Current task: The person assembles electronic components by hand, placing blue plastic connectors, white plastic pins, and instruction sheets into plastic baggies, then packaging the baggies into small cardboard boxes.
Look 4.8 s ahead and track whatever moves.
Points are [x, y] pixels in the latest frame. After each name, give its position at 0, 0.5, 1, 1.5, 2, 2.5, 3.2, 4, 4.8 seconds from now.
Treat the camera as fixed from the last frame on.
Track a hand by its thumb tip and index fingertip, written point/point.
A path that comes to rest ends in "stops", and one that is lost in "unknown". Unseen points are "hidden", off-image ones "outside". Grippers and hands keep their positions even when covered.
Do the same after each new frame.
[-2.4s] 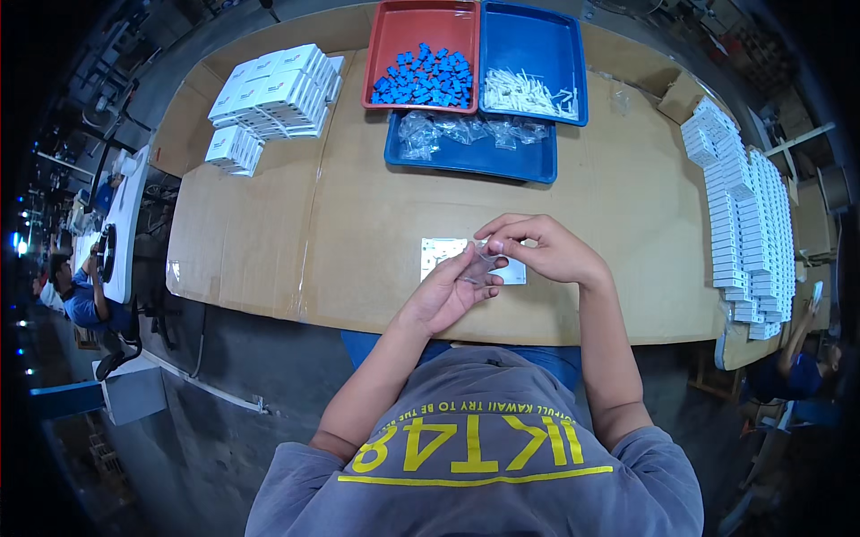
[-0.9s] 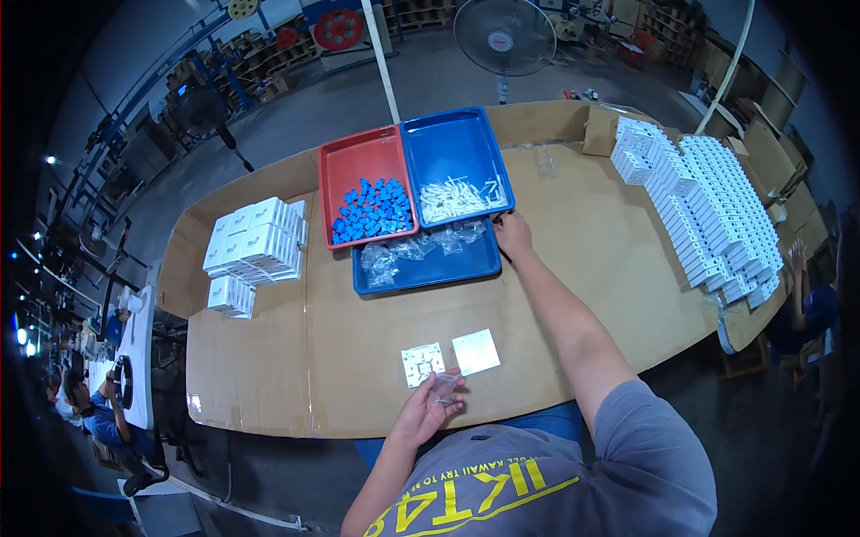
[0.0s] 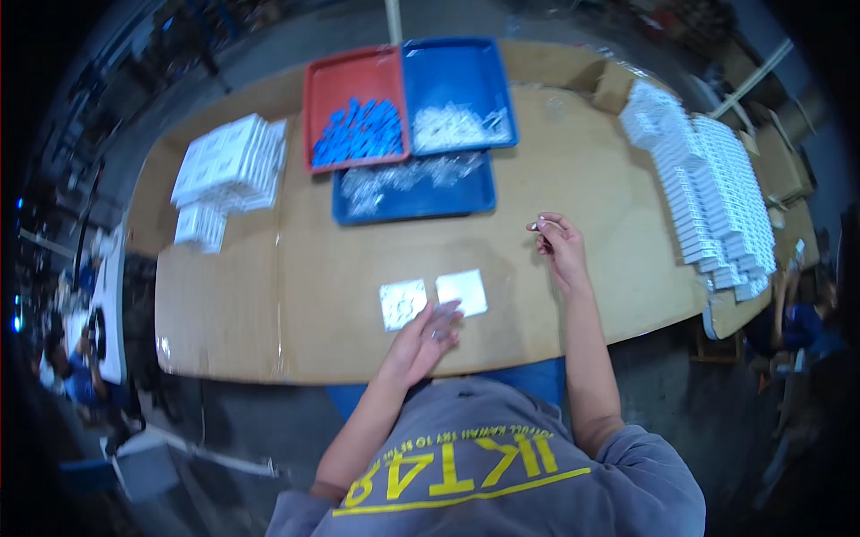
small clear plastic baggie: [441, 329] [437, 319] [442, 327] [443, 332] [448, 323] [443, 332] [435, 336] [422, 307] [435, 314]
white plastic pin: [533, 227] [445, 301] [441, 314] [443, 337] [445, 330] [439, 342] [430, 345] [420, 317] [433, 326]
white plastic pin: hidden hidden hidden hidden hidden hidden [481, 131] [469, 256] [435, 297]
left hand: [427, 304]/[456, 304] [423, 303]/[449, 303] [431, 309]/[454, 312] [429, 311]/[451, 311] [437, 307]/[459, 306] [428, 313]/[457, 315] [423, 319]/[452, 320] [404, 293]/[432, 288] [421, 298]/[449, 296]
right hand: [540, 223]/[538, 216] [454, 300]/[450, 292] [454, 313]/[450, 310] [442, 317]/[428, 323] [446, 301]/[436, 308] [483, 183]/[478, 182] [484, 133]/[480, 129] [472, 255]/[467, 252] [444, 296]/[442, 294]

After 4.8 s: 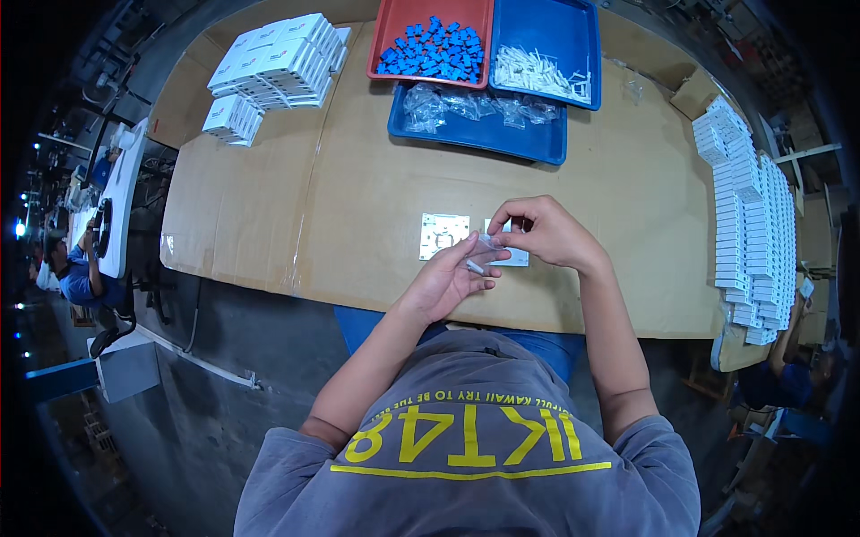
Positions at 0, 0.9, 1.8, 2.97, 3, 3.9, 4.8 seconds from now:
small clear plastic baggie: [481, 255] [477, 260] [476, 274] [480, 257] [480, 257] [488, 272] [481, 280]
white plastic pin: hidden hidden [561, 95] [526, 205] [520, 219] [494, 255] hidden
left hand: [471, 234]/[499, 241] [468, 236]/[492, 239] [468, 254]/[495, 263] [469, 241]/[496, 246] [471, 238]/[498, 243] [483, 251]/[505, 263] [479, 255]/[499, 262]
right hand: [498, 239]/[495, 236] [474, 239]/[471, 250] [559, 96]/[556, 90] [539, 192]/[539, 183] [528, 214]/[527, 205] [505, 256]/[495, 256] [485, 262]/[476, 270]

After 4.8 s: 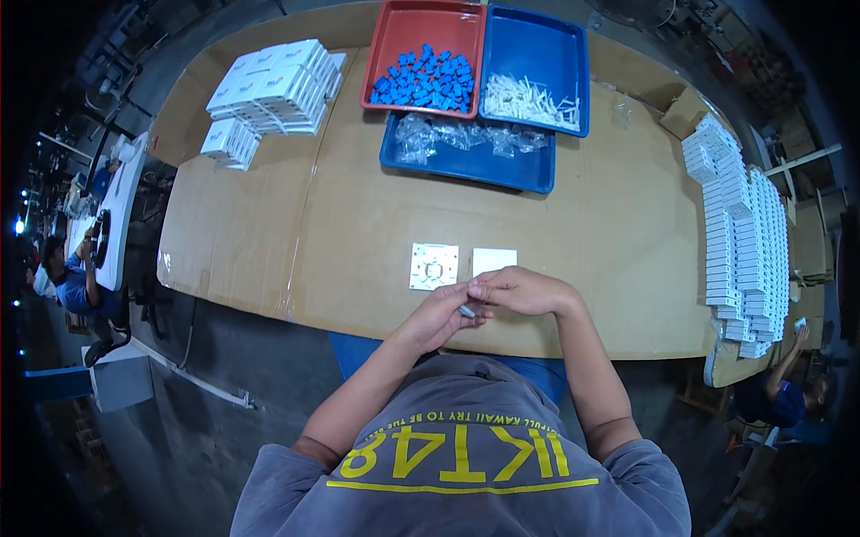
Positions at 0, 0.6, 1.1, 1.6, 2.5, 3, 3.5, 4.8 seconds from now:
small clear plastic baggie: [470, 307] [467, 306] [455, 304] [464, 287] [465, 295] [465, 297] [470, 280] [466, 280]
white plastic pin: hidden hidden [576, 84] [580, 142] [472, 281] hidden hidden hidden
left hand: [469, 283]/[489, 290] [464, 289]/[489, 294] [450, 288]/[475, 291] [454, 274]/[475, 272] [461, 278]/[482, 285] [463, 278]/[484, 285] [465, 279]/[469, 280] [455, 269]/[456, 261]
right hand: [474, 291]/[466, 298] [557, 104]/[553, 95] [569, 87]/[567, 85] [601, 151]/[601, 149] [481, 284]/[477, 282] [484, 295]/[476, 290] [484, 283]/[486, 275] [477, 270]/[475, 266]

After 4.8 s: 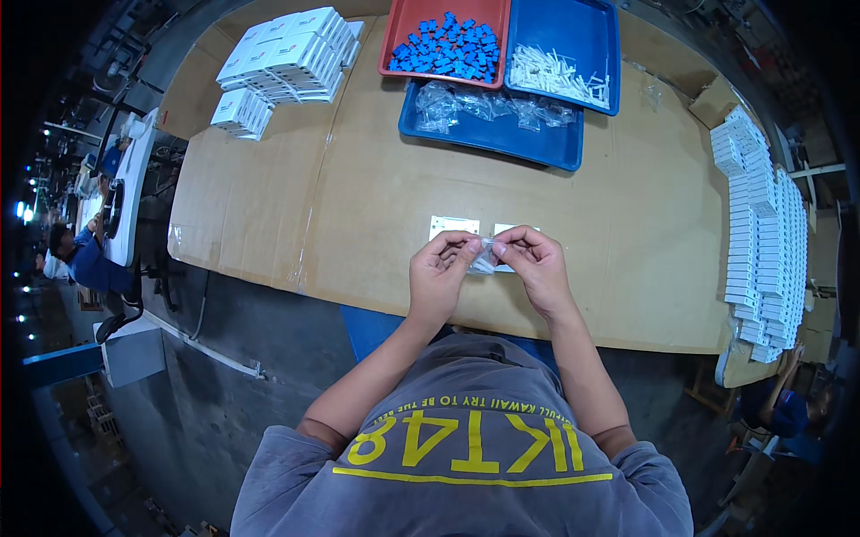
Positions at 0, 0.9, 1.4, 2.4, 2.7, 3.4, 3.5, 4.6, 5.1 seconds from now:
small clear plastic baggie: [485, 256] [490, 255] [491, 259] [492, 258] [493, 261] [498, 247] stops
left hand: [474, 245]/[475, 237] [478, 249]/[478, 240] [482, 251]/[483, 242] [485, 254]/[486, 247] [482, 253]/[488, 248] [477, 245]/[484, 247] [480, 251]/[484, 246] [480, 254]/[482, 252] [486, 258]/[487, 237]
right hand: [497, 247]/[495, 242] [496, 251]/[496, 241] [497, 251]/[496, 246] [497, 253]/[497, 247] [505, 254]/[506, 252] [517, 261]/[512, 240] [508, 262]/[506, 238] [497, 259]/[494, 231] [496, 255]/[496, 229]

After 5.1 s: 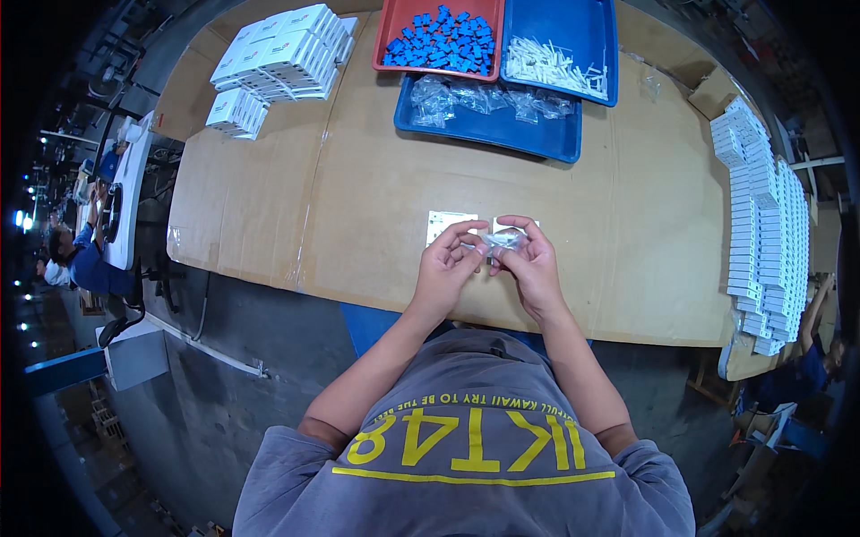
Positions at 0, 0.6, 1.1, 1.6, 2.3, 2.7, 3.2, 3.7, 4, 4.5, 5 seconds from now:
small clear plastic baggie: [496, 244] [477, 242] [481, 243] [467, 246] [451, 244] [451, 241] [455, 241] [455, 241] [468, 233] stops
left hand: [485, 253]/[486, 231] [465, 239]/[471, 220] [468, 243]/[471, 233] [457, 239]/[464, 234] [439, 239]/[436, 236] [444, 243]/[441, 236] [445, 256]/[448, 245] [450, 262]/[447, 243] [450, 258]/[450, 218] [462, 257]/[448, 201] [460, 252]/[441, 194]
right hand: [495, 249]/[495, 223] [494, 246]/[488, 240] [498, 243]/[490, 233] [489, 241]/[477, 234] [467, 249]/[467, 242] [469, 245]/[471, 240] [474, 247]/[473, 243] [474, 248]/[478, 246] [489, 247]/[490, 242] [494, 69]/[492, 66] [445, 26]/[451, 20]

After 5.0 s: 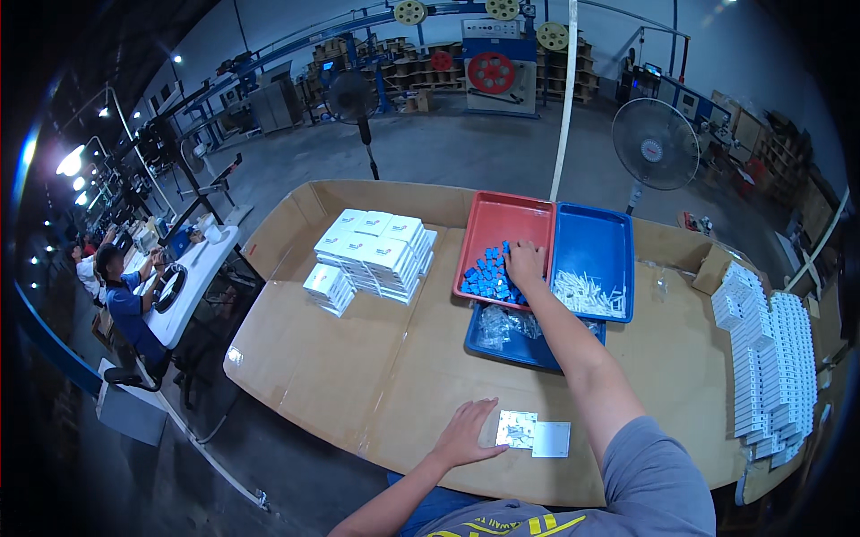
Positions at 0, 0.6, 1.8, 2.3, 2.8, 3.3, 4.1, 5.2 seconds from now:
small clear plastic baggie: [516, 431] [516, 431] [516, 431] hidden hidden hidden [504, 444] [491, 464]
white square box base with circuit board: [516, 430] [516, 430] [516, 430] [516, 430] [516, 430] [516, 430] [509, 456] [503, 482]
plain white square lid: [551, 439] [551, 439] [551, 439] [551, 439] [551, 439] [551, 439] [549, 444] [574, 432]
blue plastic connector: hidden [569, 264] [534, 440] [502, 439] [499, 438] [499, 435] [510, 424] [507, 476]
left hand: [504, 447]/[495, 402] [504, 449]/[496, 405] [501, 475]/[496, 429] [503, 469]/[493, 426] [503, 469]/[493, 426] [501, 470]/[494, 427] [497, 466]/[493, 427] [467, 444]/[506, 444]
right hand: [507, 256]/[512, 250] [572, 268]/[572, 260] [532, 450]/[534, 437] [505, 447]/[506, 434] [503, 446]/[503, 434] [501, 449]/[502, 437] [554, 462]/[555, 434] [579, 433]/[580, 403]

